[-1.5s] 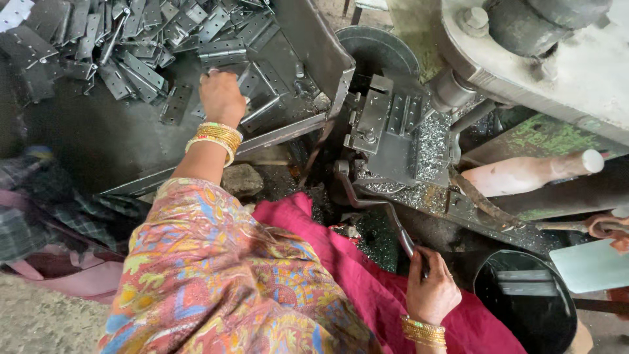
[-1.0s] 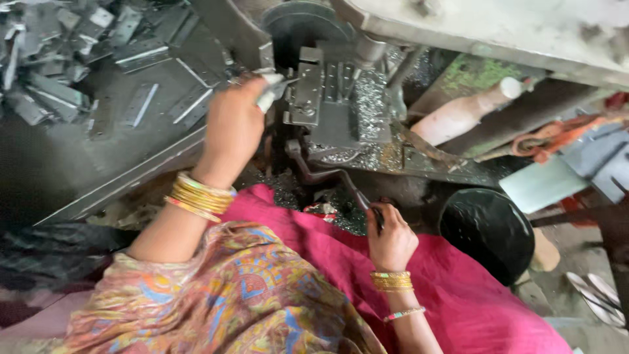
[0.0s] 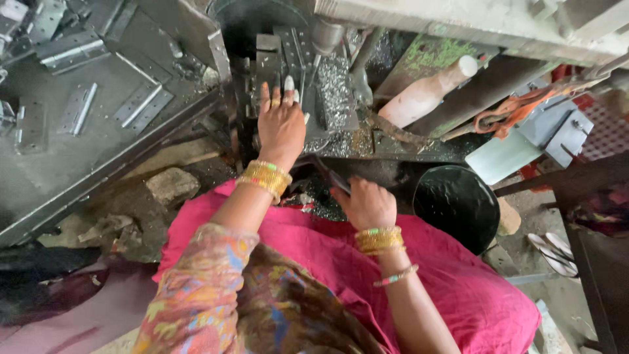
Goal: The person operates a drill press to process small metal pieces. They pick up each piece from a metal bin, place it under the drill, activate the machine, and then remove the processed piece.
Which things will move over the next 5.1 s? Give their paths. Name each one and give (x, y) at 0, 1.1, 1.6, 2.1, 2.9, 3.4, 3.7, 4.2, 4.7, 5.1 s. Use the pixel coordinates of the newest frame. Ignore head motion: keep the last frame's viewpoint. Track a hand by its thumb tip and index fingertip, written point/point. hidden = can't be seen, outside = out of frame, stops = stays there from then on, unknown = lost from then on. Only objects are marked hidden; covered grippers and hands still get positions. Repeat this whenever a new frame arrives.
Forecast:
steel hinge: (300, 90) (302, 65) (312, 134) (297, 116) (292, 97) (298, 79) (295, 75) (302, 65) (295, 73) (295, 73)
steel hinge: (143, 106) (143, 106) (143, 106) (143, 106) (143, 106) (143, 106) (143, 106) (143, 106) (146, 111) (156, 108)
left hand: (303, 114)/(292, 98) (295, 86)/(292, 72) (297, 138)/(294, 117) (303, 135)/(286, 108) (299, 120)/(287, 102) (294, 109)/(287, 93) (292, 101)/(287, 80) (302, 91)/(296, 74) (153, 118)/(134, 105) (158, 116)/(144, 96)
right hand: (335, 200)/(354, 202) (329, 213)/(344, 210) (331, 199)/(341, 193) (328, 200)/(343, 187) (331, 205)/(348, 209) (331, 207)/(347, 207) (328, 206)/(345, 207) (332, 212)/(347, 211) (342, 199)/(350, 196) (343, 199)/(351, 193)

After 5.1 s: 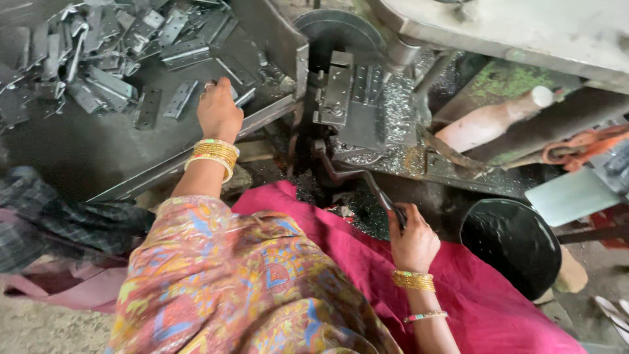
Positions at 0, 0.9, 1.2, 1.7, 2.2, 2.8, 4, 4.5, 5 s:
steel hinge: (367, 85) (367, 85) (370, 73) (374, 63) (367, 56) (369, 56) hidden hidden hidden
steel hinge: (239, 98) (372, 127) (369, 109) (373, 103) (372, 94) (372, 92) (381, 147) (370, 128) (367, 120)
left hand: (237, 106)/(230, 87) (372, 150)/(359, 132) (369, 129)/(355, 113) (363, 129)/(354, 117) (364, 118)/(357, 102) (354, 116)/(351, 107) (366, 161)/(365, 145) (360, 141)/(354, 131) (360, 142)/(351, 129)
right hand: (391, 211)/(399, 207) (386, 201)/(401, 195) (385, 209)/(400, 204) (376, 213)/(392, 221) (375, 212)/(393, 219) (377, 214)/(395, 221) (379, 197)/(399, 200) (377, 200)/(399, 200) (371, 223)/(385, 230)

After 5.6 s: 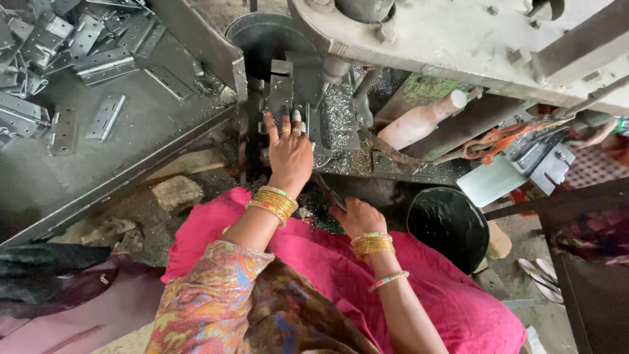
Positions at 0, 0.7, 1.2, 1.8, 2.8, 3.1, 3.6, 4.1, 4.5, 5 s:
bent metal lever handle: (317, 178) (318, 180) (315, 179) (318, 170) (323, 173) (320, 167) (322, 163) (342, 179) (329, 172) (322, 174)
steel hinge: (306, 118) (310, 101) (308, 95) (306, 87) (312, 86) (312, 86) (312, 86) (312, 86) (314, 83) (310, 73)
steel hinge: (106, 118) (106, 118) (106, 118) (106, 118) (106, 118) (114, 112) (145, 94) (325, 127) (322, 119) (318, 112)
left hand: (307, 140)/(300, 123) (303, 124)/(298, 114) (299, 117)/(297, 101) (305, 110)/(298, 93) (281, 113)/(276, 101) (132, 120)/(116, 110) (163, 107)/(151, 100) (324, 152)/(321, 142) (312, 140)/(306, 132) (314, 131)/(302, 115)
right hand: (333, 210)/(348, 213) (328, 213)/(343, 218) (330, 217)/(345, 221) (333, 201)/(351, 202) (339, 205)/(356, 204) (346, 175)/(366, 177) (344, 181)/(360, 175) (346, 192)/(360, 182) (336, 192)/(356, 192) (335, 208)/(350, 209)

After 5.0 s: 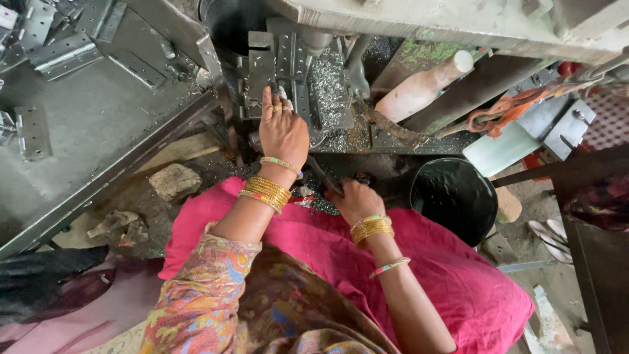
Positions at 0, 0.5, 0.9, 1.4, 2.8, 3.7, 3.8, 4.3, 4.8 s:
steel hinge: (291, 56) (288, 41) (286, 36) hidden hidden hidden hidden hidden hidden
steel hinge: (295, 98) (297, 83) (296, 74) (294, 60) (292, 99) (295, 91) (292, 83) (297, 73) (295, 59)
left hand: (299, 118)/(286, 101) (299, 109)/(287, 92) (288, 98)/(281, 82) (289, 87)/(285, 73) (302, 117)/(286, 110) (294, 111)/(289, 106) (294, 110)/(288, 100) (292, 102)/(288, 94) (294, 91)/(291, 86)

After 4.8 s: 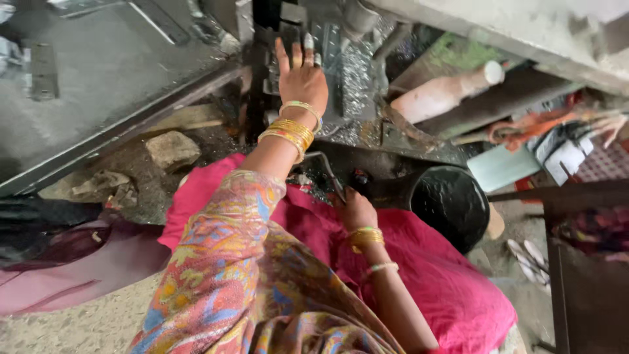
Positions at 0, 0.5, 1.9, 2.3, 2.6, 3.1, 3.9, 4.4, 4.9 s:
bent metal lever handle: (322, 156) (316, 135) (325, 151) (331, 149) (326, 154) (317, 159) (319, 157) (315, 160) (323, 153)
steel hinge: (322, 47) (317, 60) (317, 60) (316, 56) (315, 53) (317, 38) hidden hidden hidden
steel hinge: hidden hidden (77, 71) (219, 88) (320, 101) (321, 88) (325, 61) (325, 54) (340, 68)
left hand: (315, 79)/(313, 74) (161, 22)/outside (79, 79)/(74, 78) (315, 101)/(317, 84) (311, 119)/(304, 115) (315, 108)/(307, 91) (307, 90)/(309, 73) (310, 84)/(307, 67) (331, 94)/(329, 81)
right hand: (331, 198)/(343, 198) (357, 137)/(367, 146) (345, 183)/(361, 173) (343, 182)/(356, 173) (337, 180)/(350, 173) (332, 193)/(347, 196) (328, 195)/(344, 200) (325, 199)/(341, 201) (333, 181)/(348, 177)

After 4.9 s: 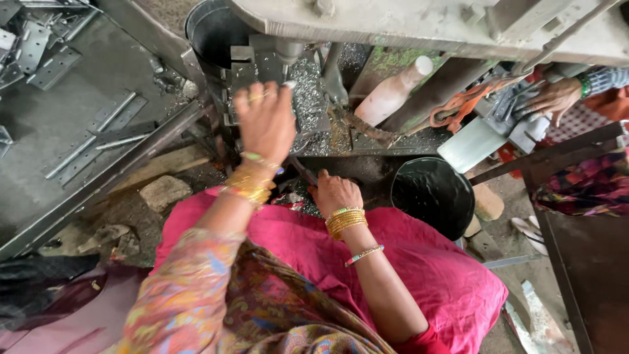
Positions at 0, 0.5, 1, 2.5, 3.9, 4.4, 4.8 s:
steel hinge: (277, 87) (280, 124) (278, 109) (271, 75) hidden (277, 75) (277, 75)
steel hinge: (126, 137) (126, 137) (126, 137) (126, 137) hidden (299, 153) (276, 109)
left hand: (289, 110)/(283, 98) (282, 144)/(271, 134) (282, 129)/(272, 123) (276, 111)/(273, 109) (278, 138)/(272, 133) (289, 144)/(287, 132) (283, 133)/(273, 125)
right hand: (311, 189)/(325, 181) (313, 183)/(330, 179) (314, 200)/(331, 201) (311, 202)/(326, 205) (280, 164)/(297, 129) (316, 168)/(324, 138) (315, 191)/(327, 182)

